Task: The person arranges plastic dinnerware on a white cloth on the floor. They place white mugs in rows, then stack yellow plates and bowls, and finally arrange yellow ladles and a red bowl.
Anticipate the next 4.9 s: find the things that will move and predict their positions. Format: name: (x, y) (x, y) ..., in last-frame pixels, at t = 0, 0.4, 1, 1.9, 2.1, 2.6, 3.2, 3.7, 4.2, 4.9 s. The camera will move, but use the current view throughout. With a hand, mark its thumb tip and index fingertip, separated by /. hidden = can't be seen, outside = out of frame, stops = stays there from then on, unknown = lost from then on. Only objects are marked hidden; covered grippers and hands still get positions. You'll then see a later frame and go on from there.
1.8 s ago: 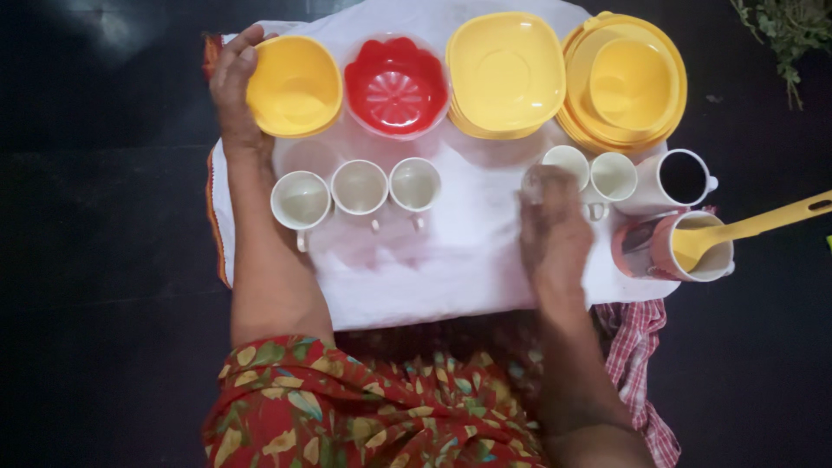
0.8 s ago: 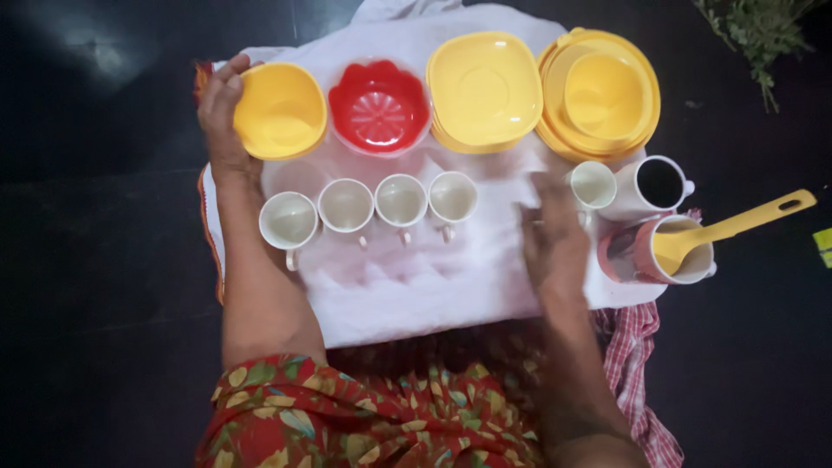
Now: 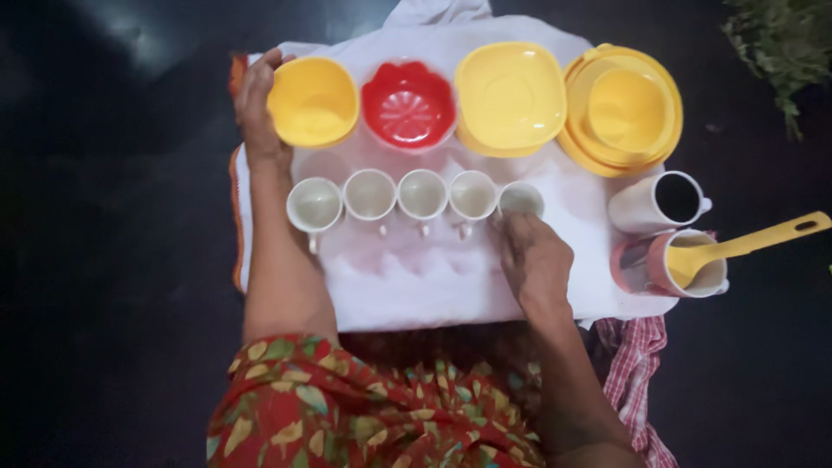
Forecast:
small white cup: (520, 204) (512, 216) (432, 264) (340, 248) (339, 248) (339, 248) (339, 248) (339, 248) (336, 247) (333, 242)
left hand: (262, 74)/(275, 55) (262, 91)/(268, 71) (284, 151)/(292, 125) (273, 155)/(293, 132) (270, 157)/(297, 133) (271, 159)/(306, 138) (289, 159)/(321, 153) (293, 158)/(327, 155) (291, 159)/(325, 154) (298, 160)/(327, 155)
right hand: (499, 229)/(505, 221) (497, 247)/(507, 230) (425, 293)/(426, 279) (336, 277)/(339, 255) (365, 222)/(350, 206) (341, 207)/(343, 207) (398, 201)/(390, 178) (383, 204)/(377, 203) (357, 274)/(344, 251) (416, 221)/(425, 199)

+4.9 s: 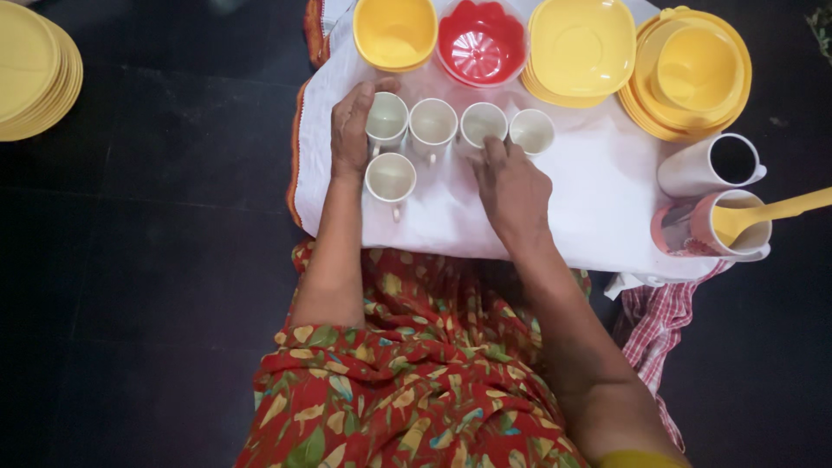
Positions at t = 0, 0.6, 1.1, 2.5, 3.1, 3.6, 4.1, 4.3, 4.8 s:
small white cup: (482, 127) (450, 174) (470, 152) (443, 171) stops
small white cup: (530, 133) (530, 133) (530, 133) (530, 133) (532, 128) (483, 121) stops
right hand: (476, 162)/(489, 140) (455, 199)/(466, 200) (470, 184)/(477, 165) (498, 175)/(513, 146) (515, 155)/(529, 145) (469, 143)/(481, 138) (485, 136)/(492, 123) (487, 132)/(489, 121) (556, 121)/(558, 111)

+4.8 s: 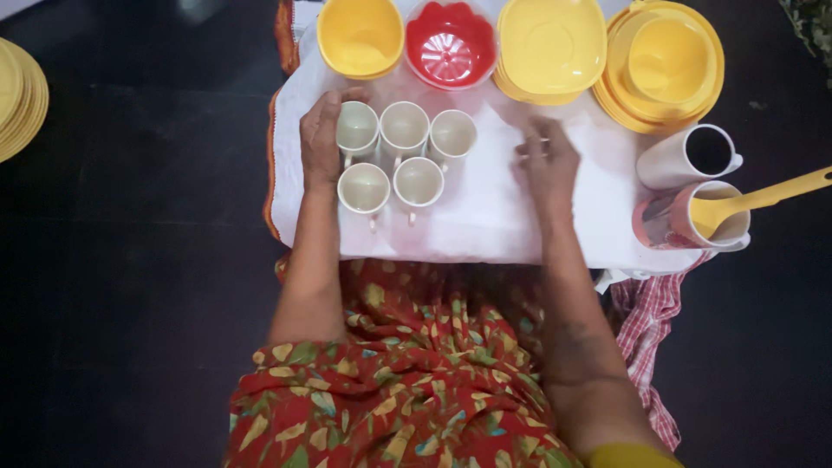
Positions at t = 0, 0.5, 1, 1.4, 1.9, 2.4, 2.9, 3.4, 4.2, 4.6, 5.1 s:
square yellow plate: (553, 43) (550, 46) (556, 69) (540, 148) (556, 160) (584, 169) (594, 155) stops
white mug with black interior: (690, 156) (690, 156) (690, 156) (690, 156) (690, 156) (690, 156) (690, 156) (690, 156) (701, 138) (573, 135) (505, 128)
right hand: (529, 127)/(531, 117) (580, 81)/(590, 91) (590, 117)/(601, 107) (575, 183)/(584, 173) (589, 196)/(599, 186) (588, 214)/(623, 191) (566, 210)/(582, 200) (595, 200)/(618, 186) (684, 167)/(678, 164) (591, 173)/(589, 157) (535, 155)/(521, 150)

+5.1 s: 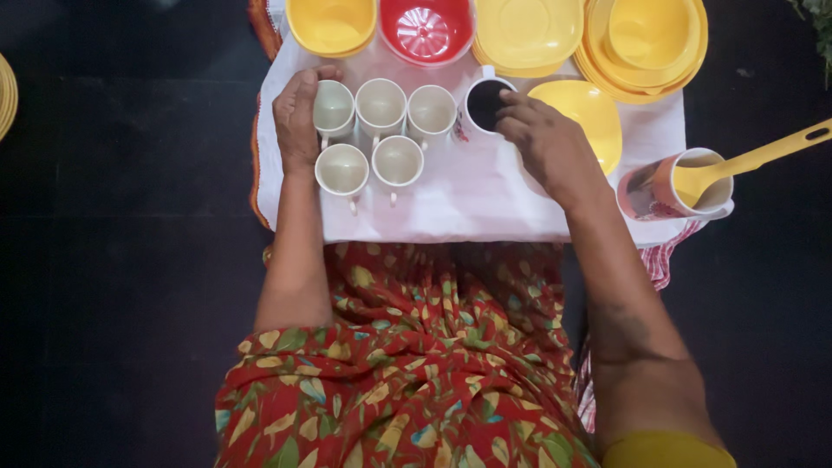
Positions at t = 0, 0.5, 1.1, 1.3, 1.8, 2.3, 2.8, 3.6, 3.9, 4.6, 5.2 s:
large pink printed mug: (677, 186) (677, 186) (681, 185) (678, 187) (660, 197) (663, 197) (671, 190) (671, 190) (671, 190) (658, 198) (486, 175)
bunch of yellow serving spoons: (747, 161) (747, 161) (747, 161) (747, 161) (747, 161) (747, 161) (734, 160) (571, 151) stops
right hand: (518, 134)/(504, 129) (547, 143)/(547, 115) (661, 217)/(684, 197) (659, 208)/(675, 188) (649, 217)/(661, 214) (692, 192)/(718, 197) (693, 162)/(712, 152) (568, 182)/(562, 161) (576, 190)/(574, 158) (627, 222)/(645, 222) (453, 203)/(466, 200)

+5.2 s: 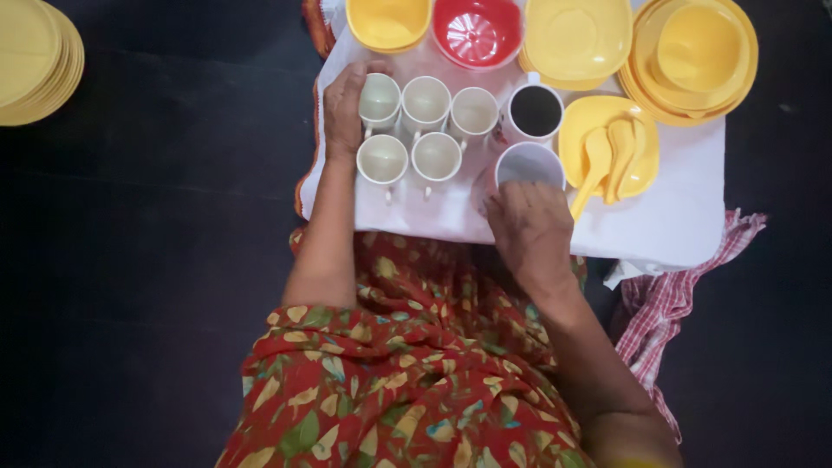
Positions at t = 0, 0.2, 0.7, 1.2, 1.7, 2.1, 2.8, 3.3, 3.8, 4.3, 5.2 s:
small white cup: (378, 100) (379, 102) (373, 101) (380, 98) (327, 78) (271, 92) (278, 85) (401, 102) (523, 160) (479, 166) (475, 162)
large pink printed mug: (525, 178) (517, 185) (513, 185) (527, 180) (479, 68) (374, 43) (369, 60) (364, 69) stops
left hand: (357, 67)/(382, 71) (356, 67)/(382, 69) (382, 117)/(369, 68) (371, 113)/(374, 75) (314, 78)/(313, 72) (254, 94)/(261, 88) (258, 84)/(266, 80) (382, 84)/(378, 72) (324, 60)/(345, 53) (317, 64)/(344, 57) (309, 65)/(342, 62)
right hand: (489, 203)/(502, 201) (485, 209)/(496, 206) (512, 222)/(507, 213) (521, 222)/(530, 206) (472, 123)/(485, 107) (360, 80)/(374, 64) (350, 91)/(363, 67) (397, 156)/(402, 106) (517, 198)/(528, 177) (483, 194)/(488, 178) (442, 200)/(421, 179)

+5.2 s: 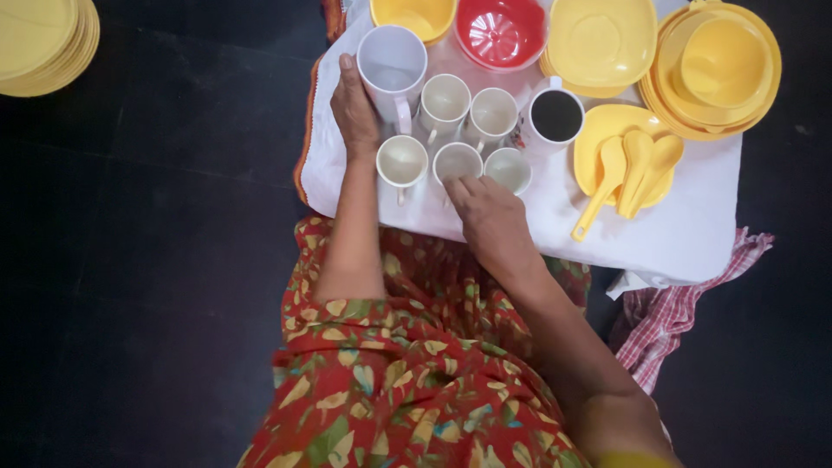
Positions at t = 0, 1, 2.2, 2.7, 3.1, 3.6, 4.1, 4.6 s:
small yellow bowl: (723, 61) (723, 61) (723, 61) (724, 63) (719, 49) outside outside outside
right hand: (470, 208)/(451, 185) (514, 207)/(520, 182) (709, 160)/(713, 148) (739, 97)/(734, 106) (734, 74)/(722, 84) outside (452, 9)/(460, 11) (531, 16)/(533, 17)

